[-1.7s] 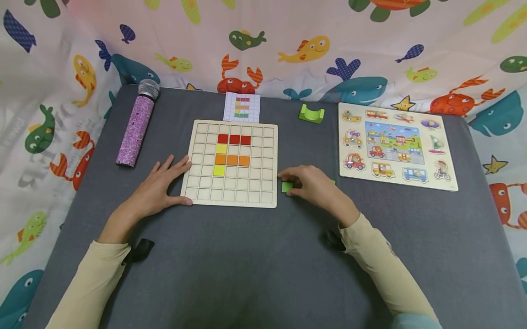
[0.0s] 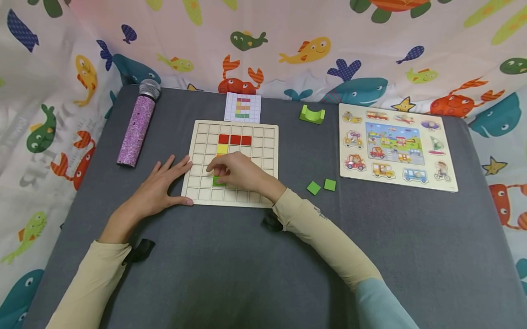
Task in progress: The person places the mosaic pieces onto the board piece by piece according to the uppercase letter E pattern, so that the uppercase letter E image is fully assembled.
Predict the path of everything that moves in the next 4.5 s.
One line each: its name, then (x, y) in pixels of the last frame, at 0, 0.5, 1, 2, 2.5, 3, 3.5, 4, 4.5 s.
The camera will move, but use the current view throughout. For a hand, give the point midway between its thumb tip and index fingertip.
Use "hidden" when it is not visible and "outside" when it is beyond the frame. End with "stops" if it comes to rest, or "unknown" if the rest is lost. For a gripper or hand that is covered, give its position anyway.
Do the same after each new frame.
green square mosaic tile: (314, 188) (314, 188) (314, 188) (313, 188) (312, 187) (289, 179) (248, 176) (230, 184) (230, 184)
right hand: (215, 178) (216, 178) (223, 173) (308, 180) (308, 183) (287, 173) (249, 174) (228, 178) (227, 177)

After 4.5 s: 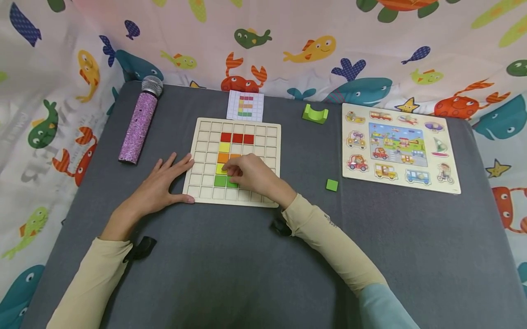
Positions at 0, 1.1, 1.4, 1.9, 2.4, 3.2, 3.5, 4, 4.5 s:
green square mosaic tile: (332, 185) (332, 185) (332, 185) (330, 185) (291, 180) (251, 184) (244, 182) stops
right hand: (229, 176) (308, 174) (327, 181) (325, 179) (288, 174) (242, 174) (237, 173) (241, 176) (241, 178)

